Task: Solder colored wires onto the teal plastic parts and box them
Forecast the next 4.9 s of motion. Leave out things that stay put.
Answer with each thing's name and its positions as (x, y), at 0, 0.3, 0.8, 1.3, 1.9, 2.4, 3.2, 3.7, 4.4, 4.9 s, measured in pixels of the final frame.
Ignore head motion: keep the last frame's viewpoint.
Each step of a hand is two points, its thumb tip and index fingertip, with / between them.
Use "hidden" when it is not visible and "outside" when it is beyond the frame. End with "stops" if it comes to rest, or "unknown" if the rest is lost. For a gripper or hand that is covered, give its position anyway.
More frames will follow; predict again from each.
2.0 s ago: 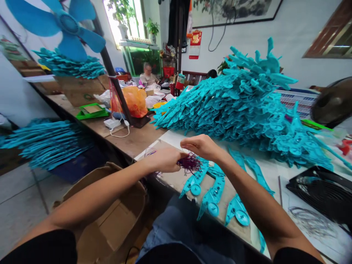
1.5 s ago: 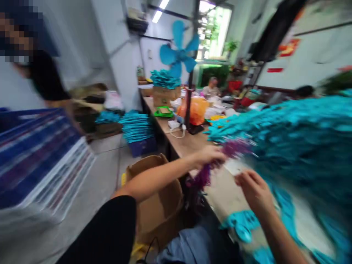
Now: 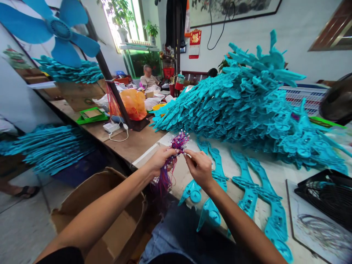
bundle of red and blue wires: (170, 160) (173, 161) (178, 164) (178, 164) (180, 167) (180, 166) (172, 177) (169, 170) (171, 172) (175, 171)
left hand: (181, 150)/(176, 153) (183, 151)/(179, 154) (188, 150)/(183, 155) (188, 154)/(183, 157) (191, 153)/(186, 157) (191, 154)/(188, 159) (191, 162)/(188, 164) (187, 161)/(184, 161) (186, 165)/(186, 165) (189, 166)/(188, 163)
right hand: (186, 155)/(182, 151) (187, 158)/(186, 150) (191, 157)/(188, 153) (193, 153)/(190, 150) (194, 153)/(193, 151) (196, 154)/(193, 155) (192, 154)/(187, 156) (190, 160)/(185, 161) (195, 151)/(191, 150) (202, 152)/(198, 151)

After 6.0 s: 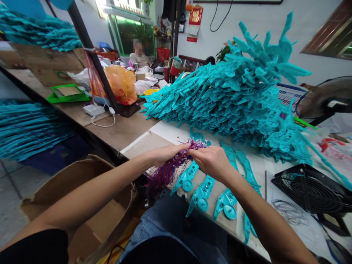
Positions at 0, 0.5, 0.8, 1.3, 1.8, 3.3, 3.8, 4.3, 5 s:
bundle of red and blue wires: (174, 161) (174, 162) (175, 163) (176, 160) (178, 163) (159, 153) (145, 135) (129, 115) (145, 147)
left hand: (192, 147)/(195, 156) (191, 152)/(191, 158) (193, 154)/(192, 159) (196, 147)/(193, 155) (199, 149)/(193, 159) (172, 143)/(171, 148) unknown
right hand: (194, 153)/(189, 154) (192, 155)/(189, 155) (193, 153)/(192, 155) (199, 152)/(199, 150) (202, 152)/(199, 151) (207, 144)/(203, 148) unknown

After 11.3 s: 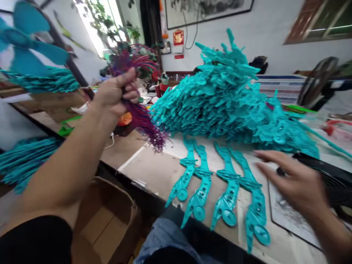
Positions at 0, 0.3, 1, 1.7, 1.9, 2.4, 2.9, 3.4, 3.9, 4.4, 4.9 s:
bundle of red and blue wires: (134, 106) (123, 133) (136, 149) (134, 141) (136, 146) stops
single red and blue wire: hidden hidden hidden hidden hidden hidden hidden (135, 146) (130, 138) (128, 125) (131, 138)
left hand: (131, 70)/(133, 76) (117, 100)/(113, 115) (132, 166)/(136, 167) (126, 149)/(124, 146) (129, 155)/(128, 145) (125, 157)/(125, 149) (121, 158)/(125, 157) (110, 149)/(112, 150) (110, 144)/(112, 146) (113, 121)/(115, 123) (125, 155)/(123, 146)
right hand: (249, 162)/(248, 145) (127, 164)/(129, 145) (154, 144)/(147, 138) (153, 134)/(149, 131) (154, 137)/(148, 133) (153, 134)/(151, 133) (162, 139)/(162, 140) (162, 138)/(162, 140) (165, 146)/(166, 147) (148, 130)/(146, 132) (141, 136)/(144, 141)

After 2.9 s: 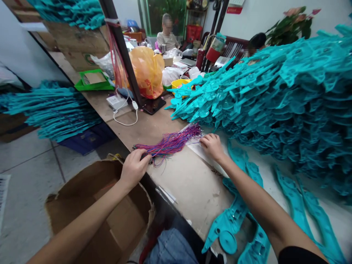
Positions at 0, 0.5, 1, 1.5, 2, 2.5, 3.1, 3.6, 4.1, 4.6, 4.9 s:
teal plastic bow-shaped part: (238, 195) (238, 195) (238, 195) (238, 195) (238, 195) (238, 195) (238, 195) (230, 195) (231, 191) stops
single red and blue wire: hidden (170, 152) (163, 134) (171, 121) (173, 148) (189, 170) (237, 224) (236, 216) (237, 206) (226, 203) (226, 203)
left hand: (148, 159)/(152, 158) (136, 144)/(138, 145) (138, 136)/(138, 138) (152, 109)/(153, 112) (154, 157)/(152, 142) (175, 167)/(170, 138) (209, 234)/(214, 236) (212, 235)/(220, 229) (203, 227)/(205, 221) (159, 169)/(159, 162) (150, 148)/(149, 146)
right hand: (201, 143)/(199, 143) (208, 148)/(204, 147) (207, 159)/(205, 159) (187, 128)/(184, 128) (188, 145)/(186, 149) (198, 144)/(196, 147) (260, 172)/(255, 172) (255, 199)/(254, 201) (241, 166)/(230, 161) (232, 155)/(223, 150) (189, 143)/(185, 141)

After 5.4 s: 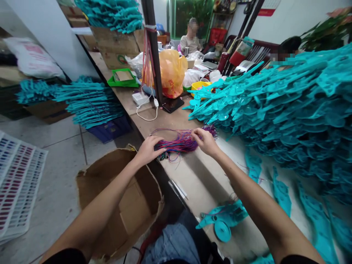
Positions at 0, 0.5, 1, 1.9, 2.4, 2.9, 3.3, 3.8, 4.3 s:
single red and blue wire: hidden (183, 134) (181, 135) (211, 124) (196, 134) (195, 135) (195, 114) (194, 133) (196, 127)
left hand: (166, 148)/(165, 141) (165, 138)/(165, 141) (156, 137)/(155, 135) (203, 107)/(206, 108) (185, 110)/(187, 110) (181, 119)/(182, 118) (168, 106)/(169, 104) (181, 123)/(180, 123) (182, 103)/(182, 104)
right hand: (192, 134)/(191, 137) (206, 133)/(205, 135) (222, 164)/(220, 167) (222, 131)/(218, 132) (215, 130)/(215, 134) (213, 122)/(215, 125) (220, 118)/(221, 121) (213, 112)/(215, 118) (223, 117)/(221, 124)

